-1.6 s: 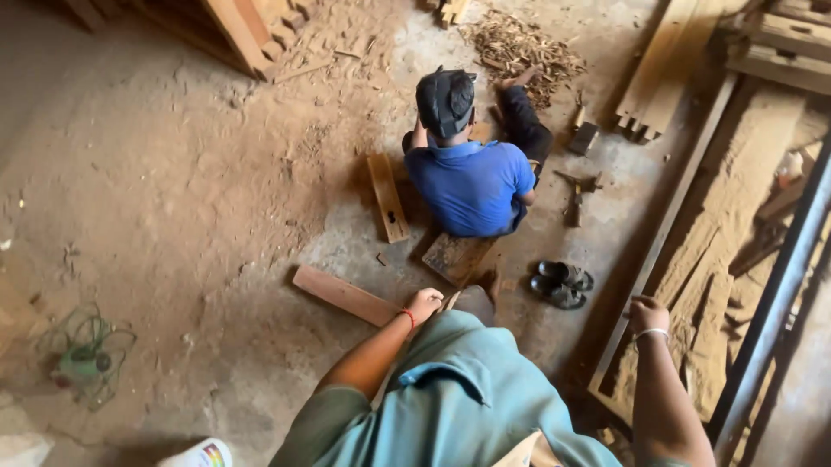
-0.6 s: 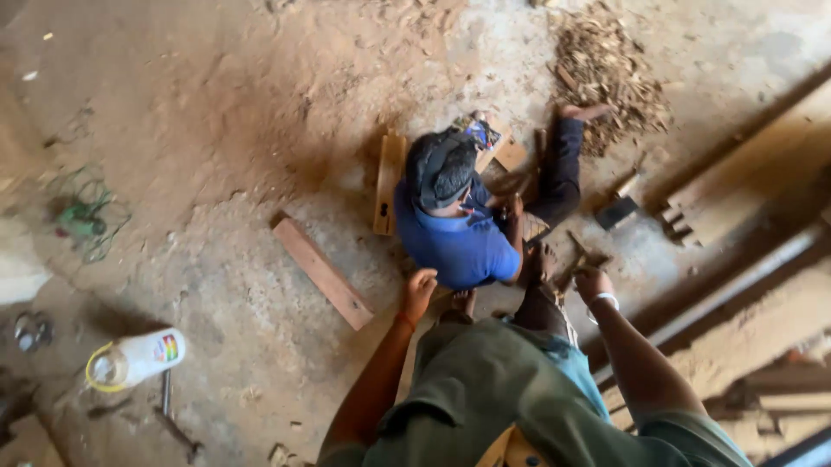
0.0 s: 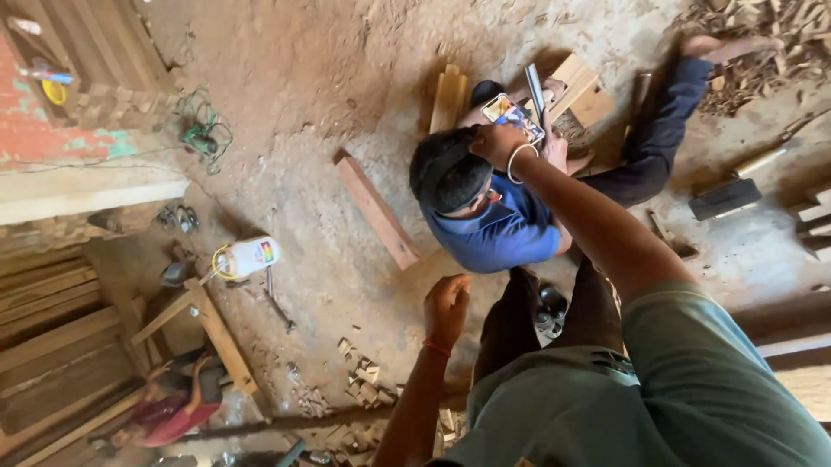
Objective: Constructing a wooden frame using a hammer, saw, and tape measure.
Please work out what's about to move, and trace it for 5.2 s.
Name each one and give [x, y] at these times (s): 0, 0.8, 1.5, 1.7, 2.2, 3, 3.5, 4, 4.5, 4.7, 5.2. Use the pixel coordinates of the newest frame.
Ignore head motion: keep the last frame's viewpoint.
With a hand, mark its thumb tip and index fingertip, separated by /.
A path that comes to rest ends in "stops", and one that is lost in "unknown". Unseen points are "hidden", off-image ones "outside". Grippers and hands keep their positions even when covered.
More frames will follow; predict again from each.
black head strap with phone mount: [483, 143] [481, 149] [481, 149] [475, 147] [469, 147] [491, 147] [494, 147] [502, 152] [500, 163] [496, 166] [487, 182]
left hand: [463, 286]/[465, 276] [473, 226]/[474, 217] [483, 225]/[487, 215] [482, 219]/[485, 211] [492, 241]/[495, 233] [483, 167]/[476, 158] [482, 170]/[477, 163] [505, 171]/[494, 154] [503, 184]/[485, 167] [496, 191]/[482, 174] [473, 209]/[458, 195]
right hand: [474, 145]/[481, 142] [483, 151]/[485, 144] [486, 146]/[489, 144] [481, 149]/[485, 144] [473, 148]/[487, 141] [483, 165]/[483, 166] [499, 159]/[496, 155] [500, 162]/[495, 164] [500, 182]/[485, 160] [489, 181]/[479, 168] [484, 185]/[485, 181]

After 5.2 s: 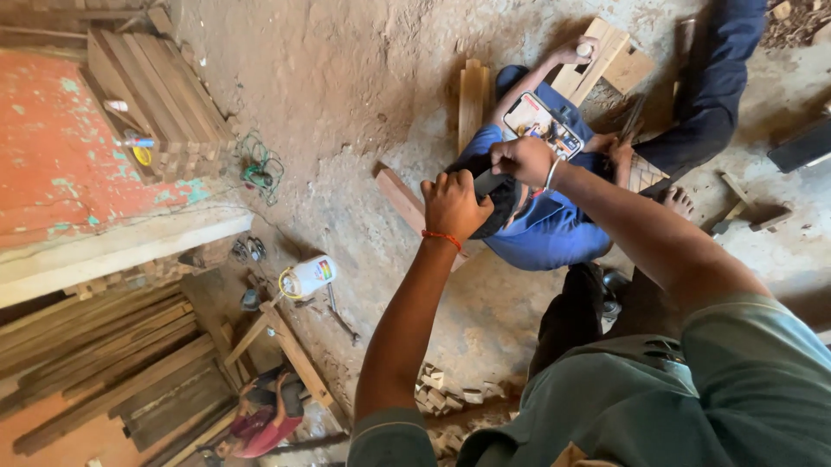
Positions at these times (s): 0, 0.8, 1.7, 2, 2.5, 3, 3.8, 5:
black head strap with phone mount: [504, 169] [474, 199] [460, 214] [485, 201] [513, 186] [510, 183] [523, 205] [523, 205]
left hand: [485, 196]/[467, 185] [448, 248]/[429, 234] [443, 264]/[426, 250] [460, 253]/[440, 235] [478, 260]/[465, 235] [505, 322]/[502, 304] [507, 294]/[500, 276] [484, 279]/[481, 265]
right hand: [496, 171]/[496, 167] [475, 190]/[474, 183] [448, 228]/[441, 221] [475, 258]/[459, 244] [532, 222]/[516, 192] [524, 242]/[493, 215] [691, 234]/[687, 226] [698, 246]/[693, 238]

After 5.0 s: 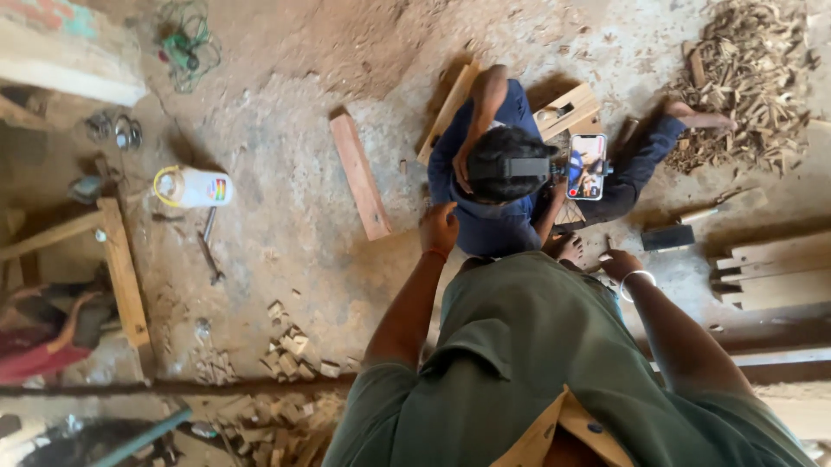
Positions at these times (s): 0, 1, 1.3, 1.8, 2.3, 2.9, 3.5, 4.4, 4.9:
black head strap with phone mount: [535, 167] [535, 167] [534, 153] [542, 139] [562, 156] [558, 153] [553, 146] [548, 166] [533, 169]
left hand: [452, 216]/[455, 202] [459, 197]/[460, 190] [499, 174]/[497, 160] [525, 172]/[512, 155] [531, 180]/[521, 165] [530, 187]/[524, 164] [540, 175]/[522, 160] [519, 191]/[504, 181] [509, 197]/[498, 177]
right hand: [601, 261]/[598, 256] [598, 252]/[596, 246] [601, 256]/[597, 250] [595, 252]/[592, 244] [595, 250]/[594, 242] [584, 246]/[585, 233] [587, 248]/[586, 237] [563, 203]/[558, 192] [544, 179]/[531, 155]

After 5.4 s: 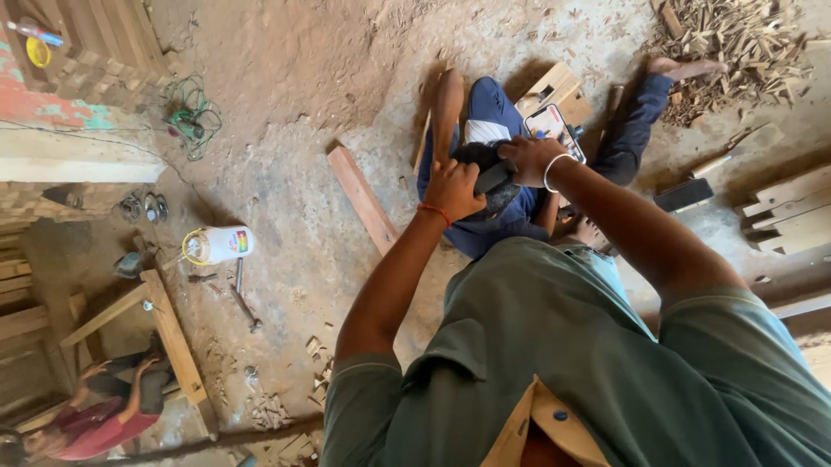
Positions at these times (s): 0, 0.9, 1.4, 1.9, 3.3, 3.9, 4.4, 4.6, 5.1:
left hand: [481, 193]/[472, 177] [465, 207]/[454, 188] [437, 194]/[431, 173] [430, 195]/[425, 175] [450, 207]/[440, 184] [440, 288]/[436, 284] [448, 275]/[446, 271] [449, 276]/[444, 274] [429, 261]/[439, 261]
right hand: [516, 181]/[500, 153] [518, 188]/[509, 159] [507, 182]/[504, 157] [508, 180]/[505, 154] [569, 235]/[570, 222] [591, 255]/[593, 244] [546, 233]/[548, 221] [543, 238]/[546, 230] [572, 243]/[577, 236]

